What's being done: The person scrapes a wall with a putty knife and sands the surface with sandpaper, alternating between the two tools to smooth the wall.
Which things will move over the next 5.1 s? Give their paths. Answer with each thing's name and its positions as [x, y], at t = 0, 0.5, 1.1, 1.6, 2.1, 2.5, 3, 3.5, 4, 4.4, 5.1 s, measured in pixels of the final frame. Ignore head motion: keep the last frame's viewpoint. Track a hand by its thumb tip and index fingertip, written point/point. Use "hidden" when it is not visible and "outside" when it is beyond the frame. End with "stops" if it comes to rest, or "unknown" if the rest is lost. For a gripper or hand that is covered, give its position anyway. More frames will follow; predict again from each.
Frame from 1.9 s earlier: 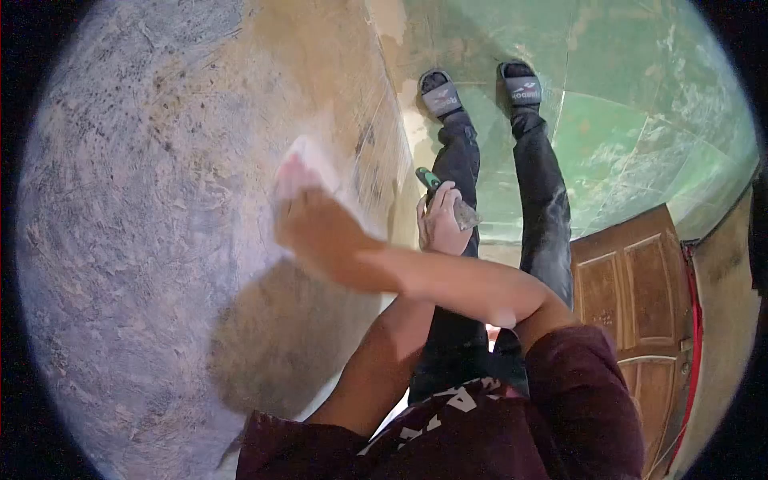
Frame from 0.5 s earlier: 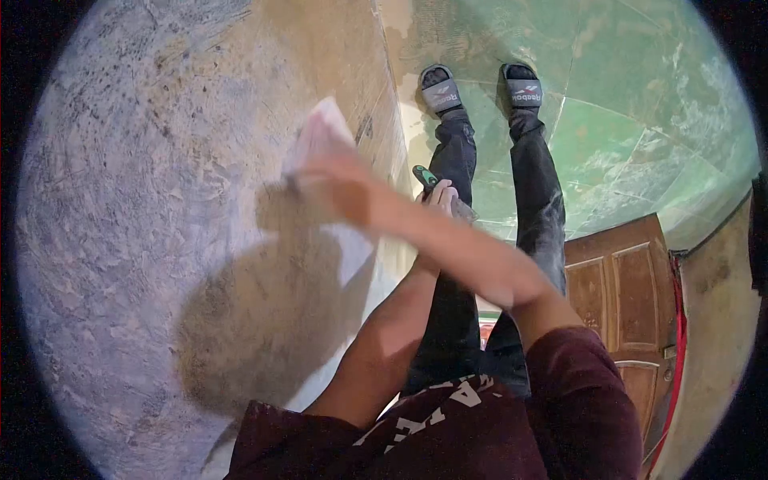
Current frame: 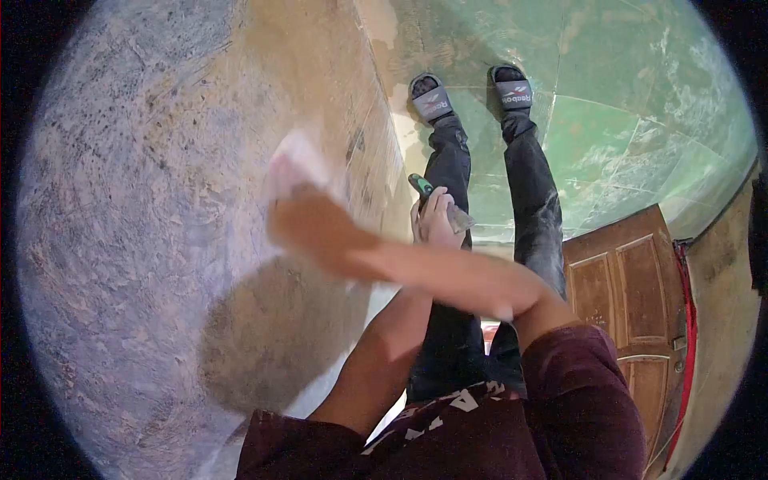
folded white sandpaper: [298, 166] [309, 176] [320, 228] [325, 209] [321, 152] [324, 142] [310, 118] [319, 155] [329, 197] stops
green-handled putty knife: [437, 202] [436, 201] [439, 206] [440, 210] [444, 218] [439, 216] [432, 208] [435, 210] stops
left hand: [459, 220]/[451, 202] [463, 221]/[452, 202] [460, 226]/[454, 209] [462, 228]/[454, 211] [462, 233]/[455, 218] [458, 235]/[453, 221] [457, 229]/[449, 214] stops
right hand: [279, 231]/[277, 201] [298, 231]/[289, 192] [305, 265]/[297, 225] [331, 249]/[305, 219] [326, 202]/[302, 166] [334, 187]/[305, 154] [318, 168]/[291, 131] [321, 206]/[301, 168] [341, 241]/[317, 211] [323, 208]/[314, 180] [316, 208]/[313, 173]

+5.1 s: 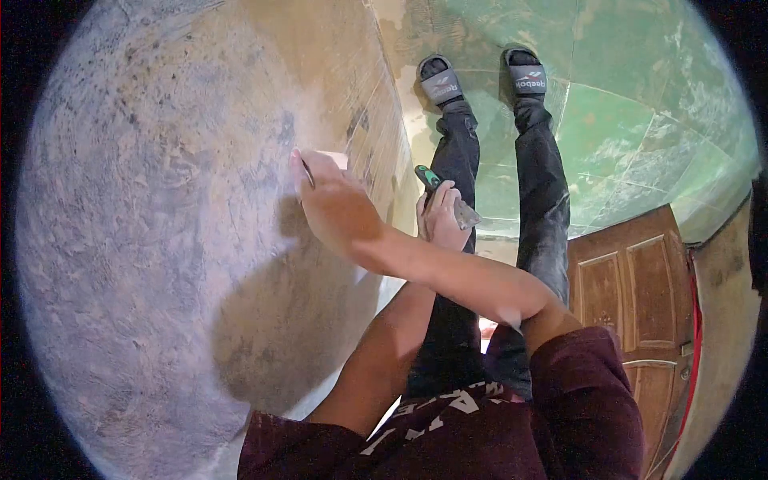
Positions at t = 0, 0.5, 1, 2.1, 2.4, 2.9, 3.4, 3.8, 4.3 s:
folded white sandpaper: [324, 167] [326, 146] [326, 139] [321, 123] [334, 170] [344, 184] [339, 185] [335, 191] [293, 165]
right hand: [308, 182]/[306, 144] [321, 177]/[304, 141] [331, 178]/[303, 141] [332, 147]/[297, 119] [348, 192]/[308, 174] [363, 206]/[327, 199] [347, 207]/[316, 184] [343, 215]/[312, 193] [282, 192]/[269, 147]

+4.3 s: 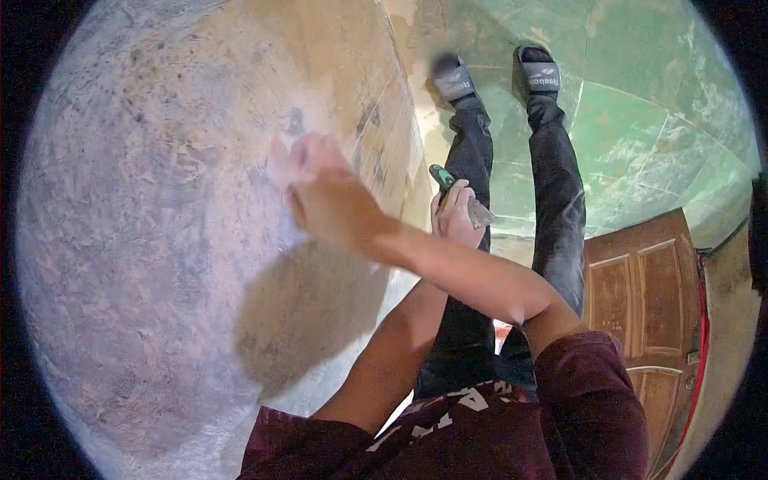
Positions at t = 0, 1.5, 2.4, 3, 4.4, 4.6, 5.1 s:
folded white sandpaper: [300, 162] [306, 146] [306, 134] [291, 157] [275, 171] [270, 178] [287, 160]
green-handled putty knife: [458, 196] [451, 175] [450, 175] [449, 175] [460, 180] stops
left hand: [477, 215]/[473, 196] [473, 199]/[466, 178] [471, 197]/[465, 176] [473, 197]/[466, 176] [481, 204]/[478, 184] [481, 205]/[478, 186] [480, 209]/[473, 187]
right hand: [289, 190]/[276, 145] [274, 172]/[281, 148] [294, 150]/[291, 113] [253, 210]/[261, 167] [236, 199]/[263, 160] [243, 203]/[255, 141] [259, 200]/[258, 137]

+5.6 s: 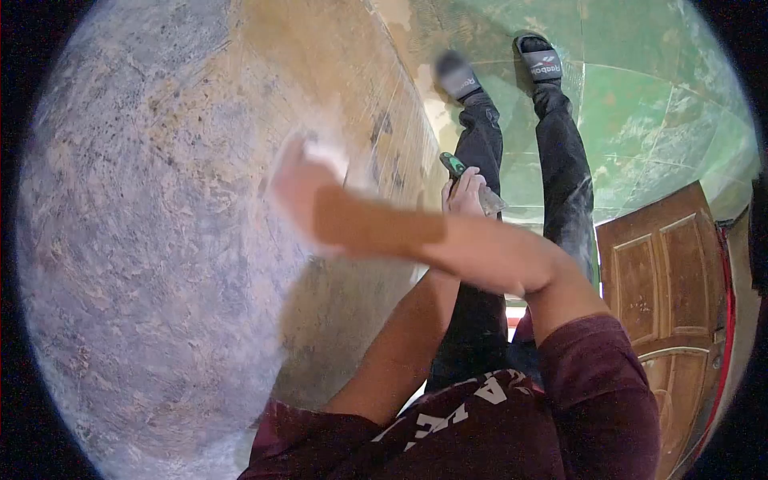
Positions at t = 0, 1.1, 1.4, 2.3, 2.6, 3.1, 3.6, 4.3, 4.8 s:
folded white sandpaper: [317, 164] [307, 179] [298, 199] [291, 235] [292, 244] [280, 192] [295, 246] [290, 233] [289, 247]
right hand: [273, 193]/[298, 161] [297, 218]/[278, 180] [267, 215]/[266, 164] [287, 274]/[263, 225] [286, 265]/[259, 218] [277, 240]/[252, 184] [292, 278]/[268, 233] [278, 269]/[261, 218] [283, 279]/[264, 226]

